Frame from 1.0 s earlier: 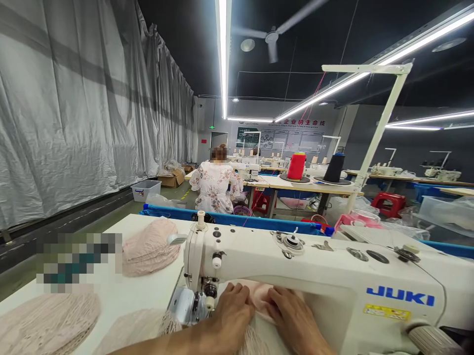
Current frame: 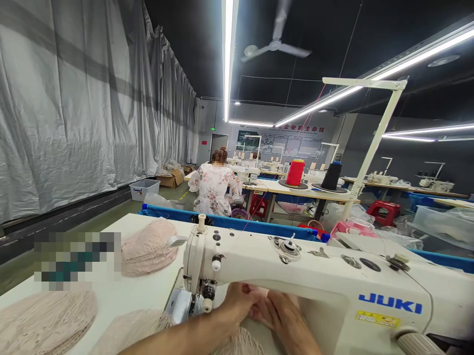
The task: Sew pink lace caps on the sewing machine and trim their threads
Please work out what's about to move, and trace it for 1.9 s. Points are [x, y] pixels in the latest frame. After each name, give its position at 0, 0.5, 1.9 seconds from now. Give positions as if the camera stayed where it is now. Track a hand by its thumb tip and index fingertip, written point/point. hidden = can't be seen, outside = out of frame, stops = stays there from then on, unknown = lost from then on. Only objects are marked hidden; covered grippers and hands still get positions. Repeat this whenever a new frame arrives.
stack of pink fabric cups: [261, 304] [263, 306] [271, 313]
left hand: [262, 297]/[262, 294] [258, 302]/[260, 306] outside/[277, 325]
right hand: [269, 296]/[265, 306] [269, 303]/[270, 320] unknown

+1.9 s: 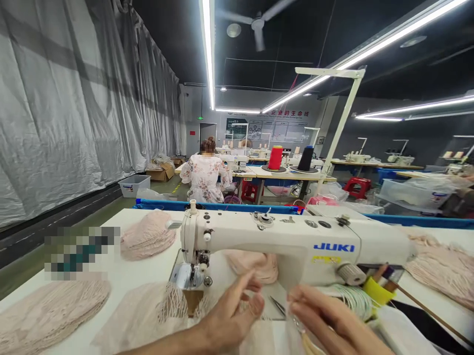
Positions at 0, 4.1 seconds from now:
left hand: [263, 295]/[258, 273] [264, 273]/[266, 277]

